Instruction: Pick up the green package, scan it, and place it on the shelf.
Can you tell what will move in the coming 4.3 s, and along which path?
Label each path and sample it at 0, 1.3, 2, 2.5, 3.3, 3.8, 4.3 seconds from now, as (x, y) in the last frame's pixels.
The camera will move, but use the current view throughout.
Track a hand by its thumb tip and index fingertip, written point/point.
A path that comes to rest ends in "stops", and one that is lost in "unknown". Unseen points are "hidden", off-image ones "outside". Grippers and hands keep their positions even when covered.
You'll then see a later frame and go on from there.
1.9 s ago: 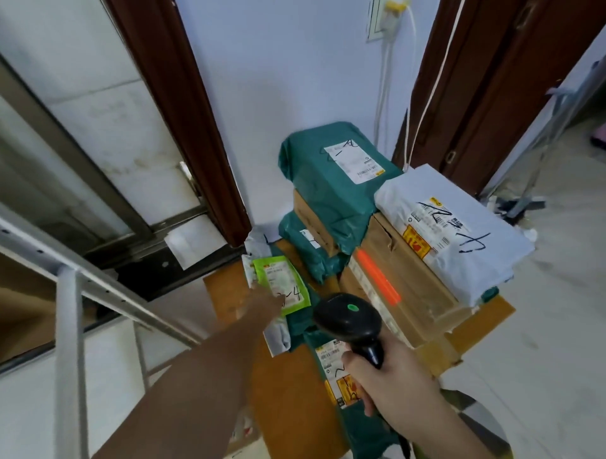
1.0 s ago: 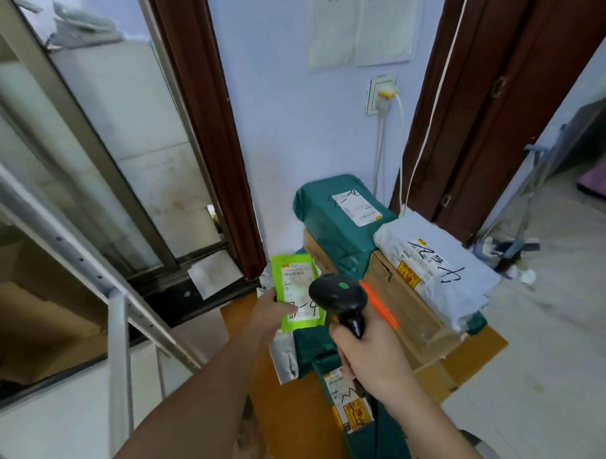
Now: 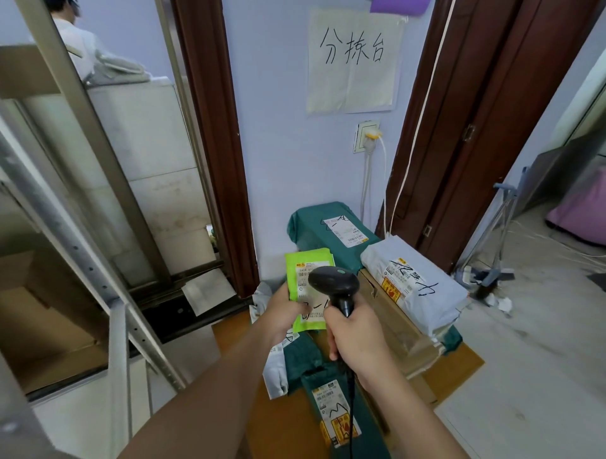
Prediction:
black handheld barcode scanner: (336, 285) outside hidden hidden hidden hidden hidden
lime green flat package: (307, 288) outside hidden hidden hidden hidden hidden
left hand: (309, 316)/(313, 286) outside/(203, 446) unknown
right hand: (327, 312)/(330, 314) outside unknown

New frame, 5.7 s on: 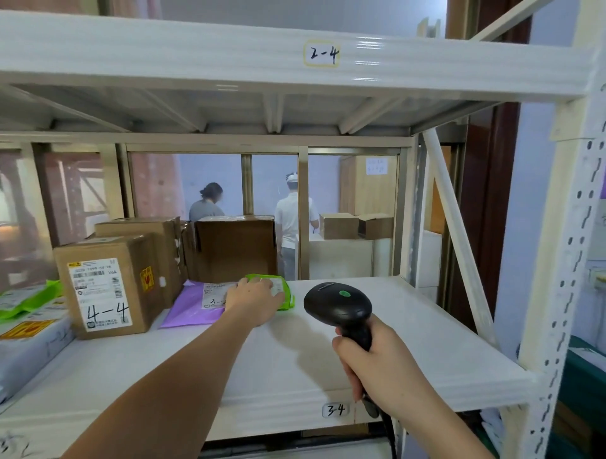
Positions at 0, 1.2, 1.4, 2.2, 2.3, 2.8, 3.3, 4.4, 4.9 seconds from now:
black handheld barcode scanner: (341, 308) hidden hidden outside outside outside outside outside outside
left hand: (282, 290)/(271, 286) outside outside outside outside outside outside outside outside

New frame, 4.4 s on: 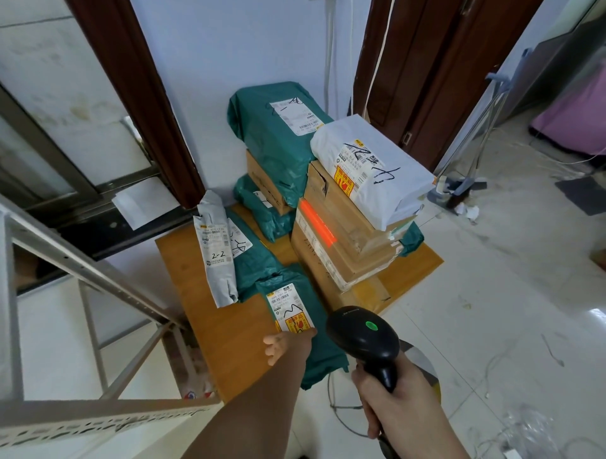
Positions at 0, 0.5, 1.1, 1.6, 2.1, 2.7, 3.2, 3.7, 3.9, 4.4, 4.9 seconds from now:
black handheld barcode scanner: (365, 337) (368, 350) (343, 286) (272, 172) (254, 159) (204, 196) (178, 233) (127, 404) outside hidden hidden
dark green mailer with yellow sticker: (301, 322) (302, 318) (285, 289) (240, 204) (235, 192) (224, 207) (207, 230) (167, 316) (124, 445) hidden hidden
left hand: (309, 331)/(277, 342) (321, 316)/(292, 334) (301, 312)/(278, 296) (275, 230)/(256, 198) (273, 231)/(252, 194) (260, 238)/(242, 211) (244, 266)/(230, 221) (222, 334)/(194, 281) (197, 428)/(154, 373) outside unknown
right hand: (354, 369)/(362, 362) (357, 383)/(364, 371) (327, 335)/(330, 332) (251, 237)/(254, 239) (236, 228)/(236, 220) (183, 270)/(189, 285) (153, 304)/(162, 306) outside outside unknown

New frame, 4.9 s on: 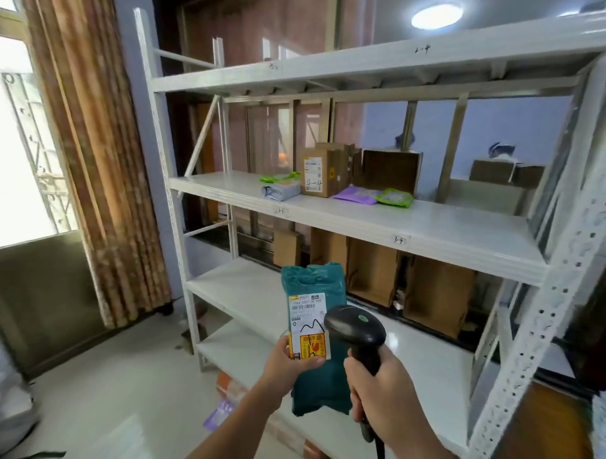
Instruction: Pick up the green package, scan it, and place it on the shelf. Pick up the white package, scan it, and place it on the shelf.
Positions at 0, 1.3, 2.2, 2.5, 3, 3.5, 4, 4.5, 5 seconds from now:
black handheld barcode scanner: (356, 330) (261, 257) (297, 271) (300, 276) (296, 259) (313, 271) (392, 358) outside outside
dark green mailer with yellow sticker: (315, 338) (260, 277) (292, 293) (296, 292) stops
left hand: (325, 366)/(308, 343) (261, 289)/(259, 286) (291, 293)/(284, 293) (294, 290)/(289, 293) (305, 272)/(307, 269) (356, 295)/(366, 289) (469, 393)/(493, 373) outside outside
right hand: (346, 362)/(347, 358) (255, 267)/(254, 265) (290, 278)/(290, 278) (292, 284)/(293, 283) (286, 268)/(287, 268) (298, 281)/(301, 282) (363, 370)/(364, 369) outside outside

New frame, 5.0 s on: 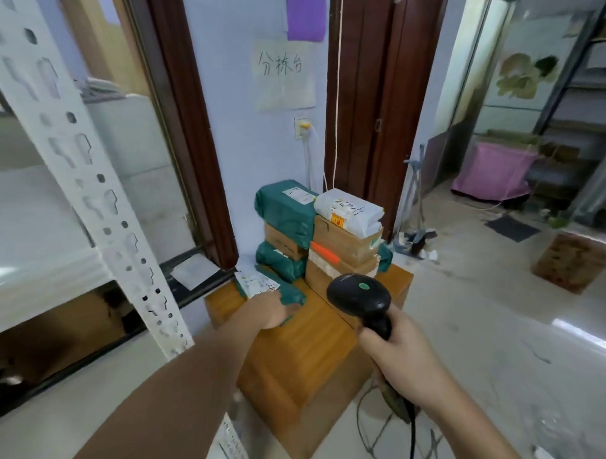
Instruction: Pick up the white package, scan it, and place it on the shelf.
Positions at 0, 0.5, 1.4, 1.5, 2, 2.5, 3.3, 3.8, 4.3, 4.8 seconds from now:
black handheld barcode scanner: (361, 298) (325, 252) (309, 235) (307, 230) (294, 210) (291, 214) (309, 225) (337, 280) outside hidden
long narrow white package: (251, 282) (251, 282) (266, 279) (267, 270) (271, 244) (272, 235) (276, 249) (295, 324) outside hidden
left hand: (302, 301)/(276, 292) (277, 287)/(256, 289) (267, 293)/(264, 291) (275, 287)/(267, 285) (284, 262)/(277, 259) (283, 261)/(283, 259) (275, 255)/(276, 262) (302, 333)/(298, 343) outside unknown
right hand: (358, 333)/(361, 329) (326, 272)/(327, 270) (311, 250)/(309, 245) (308, 245)/(308, 241) (296, 226)/(298, 228) (293, 230)/(296, 234) (313, 242)/(318, 246) (350, 303)/(362, 304) outside unknown

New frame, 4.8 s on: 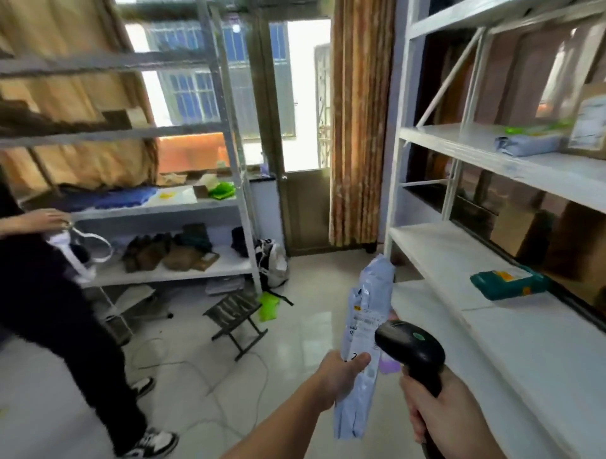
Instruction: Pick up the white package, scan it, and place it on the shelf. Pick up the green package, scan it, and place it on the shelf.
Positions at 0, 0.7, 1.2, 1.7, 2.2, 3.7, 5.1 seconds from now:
black handheld barcode scanner: (411, 346) (399, 257) (454, 242) (526, 257) (536, 271) (574, 240) hidden
long narrow white package: (364, 343) (369, 277) (431, 261) (493, 272) (518, 283) (500, 193) hidden
left hand: (367, 356)/(368, 364) (376, 277)/(375, 286) (435, 269)/(430, 278) (491, 286)/(484, 285) (509, 294)/(510, 297) outside unknown
right hand: (402, 386)/(406, 393) (399, 277)/(400, 276) (444, 254)/(444, 254) (513, 265)/(513, 267) (517, 276)/(518, 275) (543, 248)/(546, 246) outside

